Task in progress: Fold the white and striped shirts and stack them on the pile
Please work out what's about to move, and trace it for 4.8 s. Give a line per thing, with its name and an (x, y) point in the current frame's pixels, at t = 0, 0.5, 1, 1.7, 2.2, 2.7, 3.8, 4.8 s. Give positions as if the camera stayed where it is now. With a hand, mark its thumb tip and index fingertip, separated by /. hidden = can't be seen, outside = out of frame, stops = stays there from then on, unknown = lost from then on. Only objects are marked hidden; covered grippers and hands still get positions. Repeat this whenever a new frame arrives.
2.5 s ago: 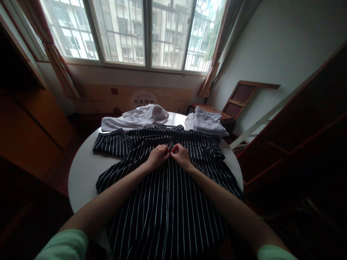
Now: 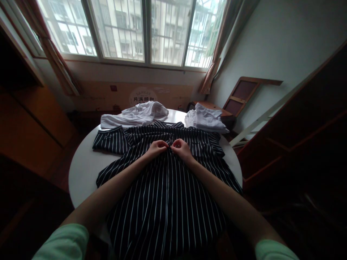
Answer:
black shirt with white stripes: (169, 173) (170, 174) (170, 174) (168, 174) (169, 164) (169, 157) (170, 160) (171, 160)
left hand: (167, 149)/(168, 147) (167, 149)/(167, 146) (167, 150)/(168, 149) (160, 161)/(161, 150) (161, 148)/(161, 140) (155, 134)/(154, 136) (166, 147)/(166, 146) (167, 147)/(168, 148)
right hand: (171, 147)/(173, 145) (170, 149)/(170, 149) (170, 148)/(171, 149) (167, 171)/(169, 158) (167, 156)/(169, 145) (171, 143)/(171, 137) (171, 149)/(173, 147) (171, 146)/(170, 146)

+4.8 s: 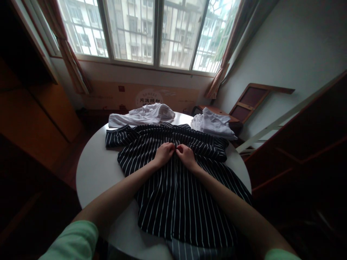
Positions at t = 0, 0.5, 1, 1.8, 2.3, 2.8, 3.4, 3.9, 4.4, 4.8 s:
left hand: (173, 150)/(174, 151) (173, 150)/(175, 151) (172, 150)/(175, 149) (172, 150)/(174, 150) (175, 150)/(174, 151) (174, 150)/(173, 151) (173, 150)/(172, 151) (173, 150)/(172, 151) (172, 149)/(173, 148) (172, 157)/(173, 158)
right hand: (177, 150)/(176, 149) (177, 150)/(176, 149) (177, 150)/(176, 149) (177, 151)/(176, 150) (177, 151)/(176, 150) (176, 151)/(176, 150) (176, 150)/(176, 151) (176, 151)/(175, 151) (178, 151)/(176, 150) (177, 161)/(179, 165)

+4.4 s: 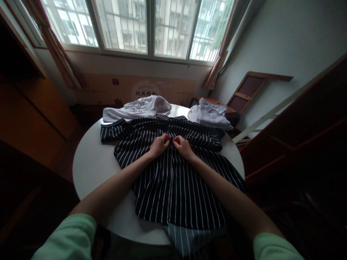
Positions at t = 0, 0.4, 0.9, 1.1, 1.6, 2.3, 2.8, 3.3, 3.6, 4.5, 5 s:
left hand: (168, 141)/(170, 140) (168, 149)/(170, 149) (170, 156)/(170, 156) (167, 161)/(169, 157) (168, 160)/(168, 158) (169, 160)/(170, 161) (170, 160)/(171, 161) (170, 158)/(170, 157) stops
right hand: (174, 143)/(173, 142) (173, 152)/(175, 156) (174, 159)/(175, 158) (171, 164)/(174, 161) (176, 161)/(176, 161) (175, 162)/(175, 162) (175, 157)/(173, 156) (174, 157)/(173, 158) (174, 156)/(173, 158) (175, 159)/(173, 159) (174, 160)/(173, 160)

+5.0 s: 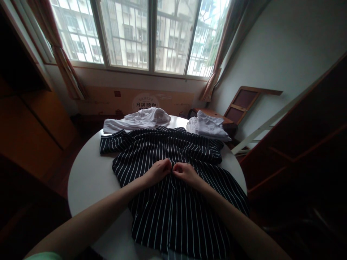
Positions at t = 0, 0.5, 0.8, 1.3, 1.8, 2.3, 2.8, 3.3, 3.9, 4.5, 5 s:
left hand: (169, 171)/(171, 170) (171, 171)/(172, 172) (173, 170)/(171, 173) (173, 169)/(172, 170) (174, 170)/(172, 173) (174, 170)/(174, 172) (171, 170)/(170, 172) (171, 192)/(170, 188) (166, 198)/(169, 196) (168, 195)/(168, 193) (172, 182)/(170, 182)
right hand: (174, 172)/(173, 173) (174, 172)/(174, 173) (173, 172)/(174, 172) (174, 170)/(175, 171) (173, 168)/(175, 170) (173, 167)/(176, 169) (173, 169)/(175, 171) (174, 168)/(175, 170) (173, 200)/(173, 200) (176, 196)/(176, 188) (172, 178)/(174, 173)

